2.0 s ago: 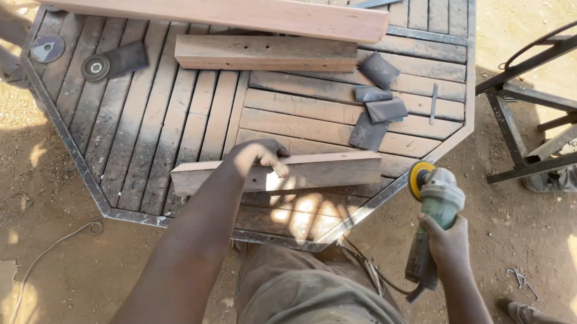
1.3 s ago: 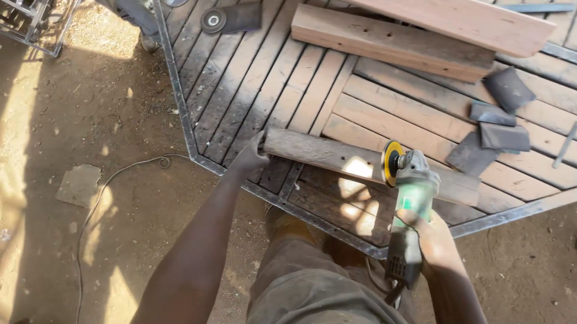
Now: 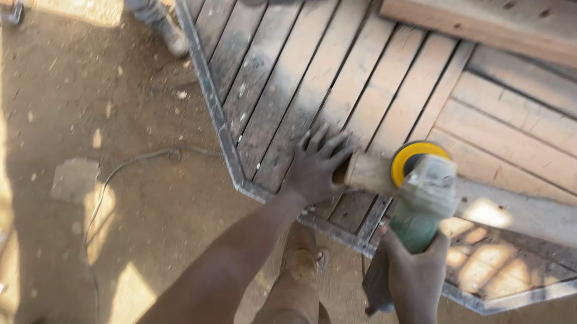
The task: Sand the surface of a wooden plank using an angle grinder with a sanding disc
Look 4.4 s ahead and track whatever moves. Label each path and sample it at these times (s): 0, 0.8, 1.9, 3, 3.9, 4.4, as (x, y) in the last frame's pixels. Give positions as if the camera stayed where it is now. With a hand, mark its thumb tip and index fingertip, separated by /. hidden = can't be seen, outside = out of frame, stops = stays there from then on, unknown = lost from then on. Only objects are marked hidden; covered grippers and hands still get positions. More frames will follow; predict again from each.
green angle grinder with yellow sanding disc: (416, 221) (408, 229) (466, 259) (403, 250) (402, 247) (515, 288)
right hand: (383, 229)/(416, 230) (380, 237)/(409, 232) (433, 263)/(469, 275) (373, 259)/(404, 257) (376, 259)/(414, 253) (484, 287)/(502, 300)

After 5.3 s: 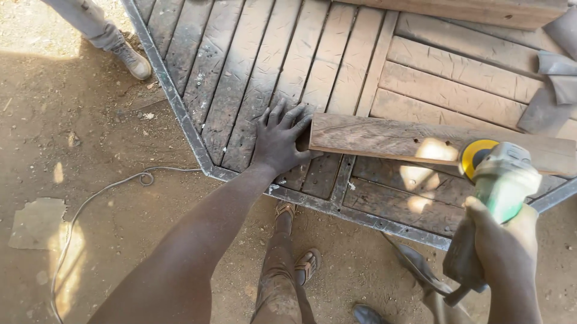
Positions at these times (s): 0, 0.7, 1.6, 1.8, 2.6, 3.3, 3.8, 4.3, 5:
green angle grinder with yellow sanding disc: (495, 198) (478, 172) (489, 184) (520, 193) (509, 190) (383, 165) (434, 170) (464, 186) (393, 172)
right hand: (472, 201)/(501, 210) (449, 178)/(492, 180) (463, 192)/(496, 199) (494, 196)/(529, 214) (485, 198)/(516, 209) (360, 187)/(398, 166) (407, 182)/(445, 179) (439, 193)/(477, 189) (376, 192)/(407, 172)

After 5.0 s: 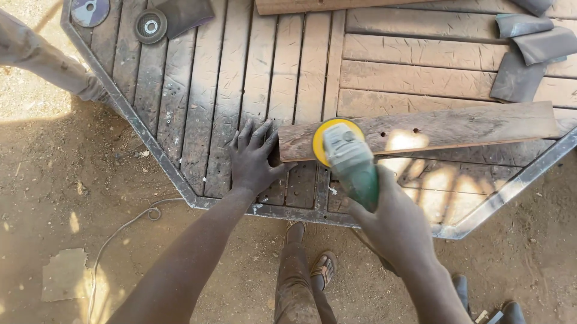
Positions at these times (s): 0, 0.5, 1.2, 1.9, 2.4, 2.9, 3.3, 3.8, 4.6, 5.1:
green angle grinder with yellow sanding disc: (359, 176) (518, 170) (517, 179) (420, 172) (385, 155) (390, 154) (571, 135) outside outside outside
short wooden plank with drilled holes: (417, 132) (413, 133) (412, 131) (414, 131) (416, 130) (420, 124) (401, 130) (396, 132) (397, 133) (410, 131)
left hand: (285, 165)/(278, 132) (291, 166)/(280, 132) (286, 164)/(281, 134) (292, 166)/(280, 132) (290, 162)/(280, 132) (269, 155)/(266, 137) (380, 108)/(357, 119) (373, 117)/(357, 120) (377, 111)/(356, 121) (378, 110)/(359, 121)
right hand: (344, 200)/(375, 172) (493, 174)/(540, 177) (496, 191)/(540, 187) (396, 190)/(419, 198) (363, 175)/(391, 170) (373, 179)/(407, 171) (552, 147)/outside (556, 155)/outside (569, 191)/outside outside

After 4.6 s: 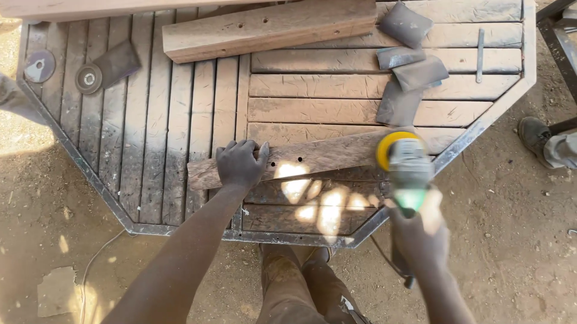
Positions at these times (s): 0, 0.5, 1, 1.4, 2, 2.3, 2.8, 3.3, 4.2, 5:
green angle grinder with yellow sanding disc: (408, 187) (437, 193) (341, 198) (422, 176) (296, 181) (391, 169) (193, 192) (307, 194) (427, 184) (421, 208)
short wooden plank with drilled holes: (290, 161) (300, 159) (301, 159) (298, 160) (294, 159) (289, 161) (299, 162) (291, 160) (304, 160) (298, 151)
left hand: (267, 145)/(256, 152) (267, 144)/(258, 152) (265, 144)/(257, 154) (264, 144)/(257, 152) (246, 165)/(238, 150) (201, 189)/(185, 156) (157, 172)/(200, 172) (148, 168)/(199, 169) (199, 177)/(196, 168) (302, 151)/(306, 134)
right hand: (396, 211)/(426, 187) (418, 208)/(454, 200) (336, 224)/(354, 216) (401, 192)/(435, 178) (300, 201)/(331, 173) (361, 176)/(408, 180) (185, 221)/(211, 182) (285, 204)/(324, 206) (402, 204)/(431, 191) (400, 220)/(419, 212)

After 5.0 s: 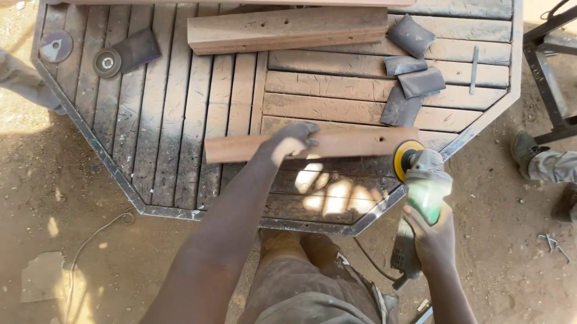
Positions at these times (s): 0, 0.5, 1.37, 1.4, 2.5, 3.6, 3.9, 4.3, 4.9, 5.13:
green angle grinder with yellow sanding disc: (423, 198) (367, 167) (291, 156) (291, 154) (225, 171) (234, 187) (262, 182) (275, 179) (257, 186) (319, 185)
short wooden plank with drilled holes: (312, 145) (316, 142) (314, 143) (316, 143) (329, 140) (333, 140) (331, 139) (320, 139) (332, 140) (330, 140)
left hand: (316, 145)/(319, 130) (213, 162)/(213, 144) (214, 174)/(225, 150) (215, 174)/(227, 151) (223, 173)/(238, 152) (224, 173)/(240, 152) (221, 172)/(238, 152) (223, 153)/(227, 152) (217, 144)/(227, 153) (214, 140)/(231, 150)
right hand: (404, 208)/(420, 202) (348, 176)/(383, 171) (268, 172)/(299, 168) (270, 172)/(301, 170) (211, 190)/(242, 164) (219, 208)/(251, 180) (243, 201)/(278, 180) (254, 198)/(292, 179) (244, 209)/(277, 180) (299, 198)/(324, 194)

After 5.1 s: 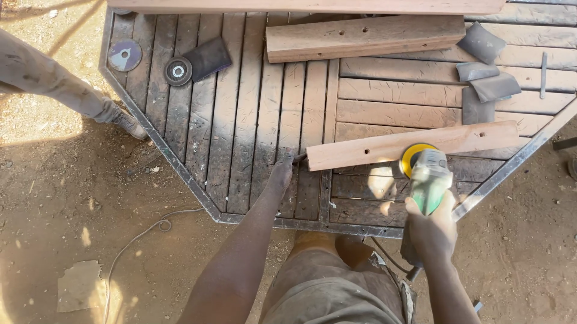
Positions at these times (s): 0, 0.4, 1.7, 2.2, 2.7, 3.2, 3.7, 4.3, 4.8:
green angle grinder with yellow sanding disc: (427, 190) (336, 186) (428, 177) (519, 182) (448, 182) outside (482, 172) (459, 175) (548, 163)
short wooden plank with drilled holes: (413, 145) (415, 143) (417, 145) (408, 146) (408, 147) (408, 146) (409, 146) (401, 146) (407, 147)
left hand: (292, 146)/(301, 155) (281, 142)/(306, 153) (318, 148)/(303, 151) (311, 147)/(298, 151) (337, 153)/(297, 149) (339, 153)/(305, 151) (341, 153)/(310, 152) (326, 151)/(293, 149) (335, 151)/(301, 147)
right hand: (406, 204)/(431, 199) (334, 212)/(356, 179) (433, 180)/(433, 182) (495, 193)/(531, 184) (453, 201)/(466, 176) (571, 186)/outside (491, 199)/(498, 162) (463, 191)/(473, 163) (530, 174)/(561, 161)

